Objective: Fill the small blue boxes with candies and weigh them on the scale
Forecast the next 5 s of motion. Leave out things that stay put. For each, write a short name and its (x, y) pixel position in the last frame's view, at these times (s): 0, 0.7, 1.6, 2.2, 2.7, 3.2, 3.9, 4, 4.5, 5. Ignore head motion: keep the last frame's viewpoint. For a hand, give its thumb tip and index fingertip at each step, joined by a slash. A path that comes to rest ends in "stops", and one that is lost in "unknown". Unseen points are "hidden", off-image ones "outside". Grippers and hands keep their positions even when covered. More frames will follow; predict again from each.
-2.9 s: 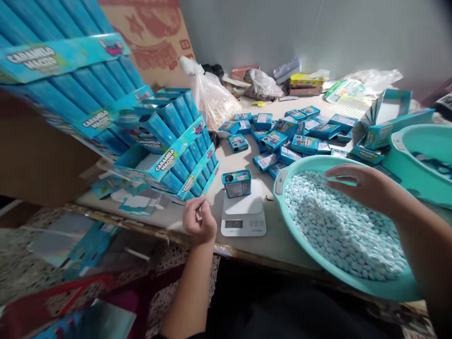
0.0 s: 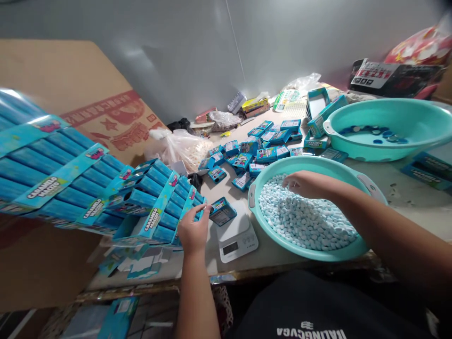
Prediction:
small blue candy box: (222, 212) (222, 212) (228, 208) (185, 236) (116, 213) (125, 214) (118, 211) (116, 213) (130, 212) (133, 218)
left hand: (208, 206)/(205, 205) (310, 222)/(306, 210) (234, 202)/(228, 204) (169, 252)/(174, 227) (85, 208)/(76, 213) (128, 206)/(104, 201) (129, 202)/(102, 190) (128, 202)/(101, 190) (141, 206)/(123, 199) unknown
right hand: (292, 189)/(284, 189) (291, 189)/(288, 190) (289, 194)/(287, 194) (288, 193)/(285, 191) (293, 196)/(285, 194) (291, 202)/(286, 199) (292, 202)/(286, 197) (293, 202)/(287, 196) (291, 199)/(286, 196) (285, 199)/(281, 193)

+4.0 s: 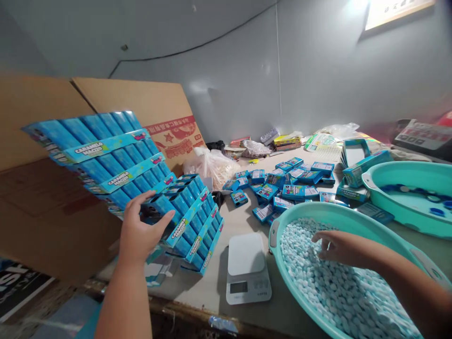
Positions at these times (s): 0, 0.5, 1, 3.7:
small blue candy box: (157, 213) (166, 215) (166, 221) hidden
small blue candy box: (263, 212) (263, 212) (263, 212) (306, 208)
left hand: (172, 207)/(158, 191) (178, 213)/(168, 203) unknown
right hand: (321, 254)/(313, 244) (319, 250)/(312, 244) (312, 247)/(307, 238) (305, 225)/(302, 233)

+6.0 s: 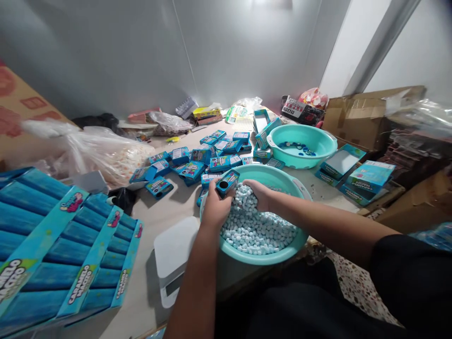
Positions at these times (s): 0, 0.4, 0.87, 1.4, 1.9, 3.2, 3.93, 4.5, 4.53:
small blue candy box: (227, 184) (228, 185) (237, 189) (232, 193) stops
handful of pale blue candies: (244, 198) (253, 179) (247, 163) (239, 174) (236, 179) hidden hidden hidden hidden
left hand: (234, 191)/(223, 179) (235, 192)/(226, 180) (241, 198)/(240, 188) (238, 201)/(237, 187) (241, 198)/(241, 188) (235, 194)/(231, 184) stops
right hand: (239, 183)/(234, 188) (251, 166)/(247, 168) (248, 149)/(244, 150) (237, 156)/(234, 162) (232, 157)/(232, 167) (237, 178)/(245, 184) (230, 177)/(230, 182) (241, 181)/(241, 188) (239, 181)/(239, 189)

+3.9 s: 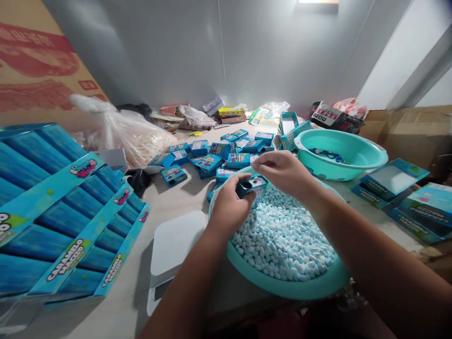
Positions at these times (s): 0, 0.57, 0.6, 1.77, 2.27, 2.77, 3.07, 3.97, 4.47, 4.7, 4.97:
small blue candy box: (251, 186) (249, 189) (249, 189) (243, 186) (244, 187) (254, 193) (262, 195) (257, 194) stops
handful of pale blue candies: hidden hidden hidden hidden hidden (280, 175) (271, 168) (259, 175) stops
left hand: (255, 192)/(251, 176) (254, 193)/(251, 176) (255, 193)/(252, 176) (245, 185)/(235, 169) (249, 187)/(237, 170) (256, 194)/(248, 175) (269, 203)/(261, 181) (268, 200)/(262, 181) (268, 200)/(264, 183) (268, 200)/(264, 183) (269, 200)/(269, 184)
right hand: (253, 169)/(252, 176) (264, 178)/(263, 187) (261, 178)/(260, 187) (248, 225)/(248, 216) (267, 222)/(270, 219) (263, 167)/(267, 172) (260, 149)/(266, 159) (253, 154)/(259, 162) (255, 152)/(261, 161) (256, 156)/(260, 164) (262, 154)/(264, 164)

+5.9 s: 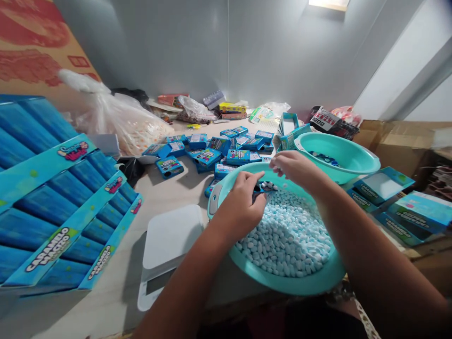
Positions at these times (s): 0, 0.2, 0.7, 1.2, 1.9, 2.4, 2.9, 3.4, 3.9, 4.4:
small blue candy box: (257, 192) (254, 190) (254, 190) (254, 189) (251, 189) (250, 181) (170, 209) (167, 225) stops
left hand: (264, 193)/(265, 173) (261, 190)/(262, 177) (260, 190)/(256, 173) (260, 189)/(256, 173) (260, 188)/(260, 178) (254, 179)/(246, 163) (164, 206)/(161, 182) (153, 213)/(154, 185) (138, 190)/(140, 168) (147, 180)/(157, 176)
right hand: (272, 162)/(272, 169) (262, 177)/(264, 180) (262, 180)/(261, 186) (260, 181)/(257, 186) (250, 179)/(249, 182) (260, 161)/(260, 165) (242, 222)/(239, 205) (254, 213)/(250, 209) unknown

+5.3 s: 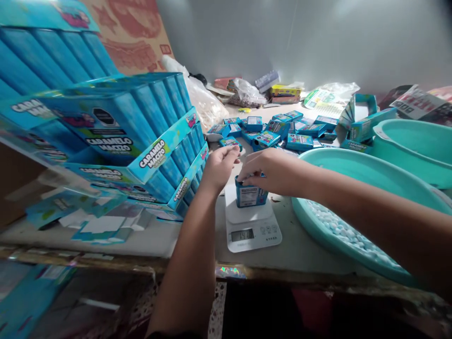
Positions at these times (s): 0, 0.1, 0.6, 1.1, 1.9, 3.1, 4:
left hand: (240, 145)/(243, 150) (239, 146)/(242, 152) (241, 148)/(243, 159) (238, 153)/(237, 159) (239, 156)/(237, 163) (229, 145)/(228, 147) (226, 145)/(219, 141)
right hand: (249, 179)/(239, 185) (248, 180)/(239, 186) (253, 176)/(239, 182) (312, 191)/(309, 181) (308, 181)/(309, 182) (245, 179)/(241, 181) (256, 172)/(246, 172)

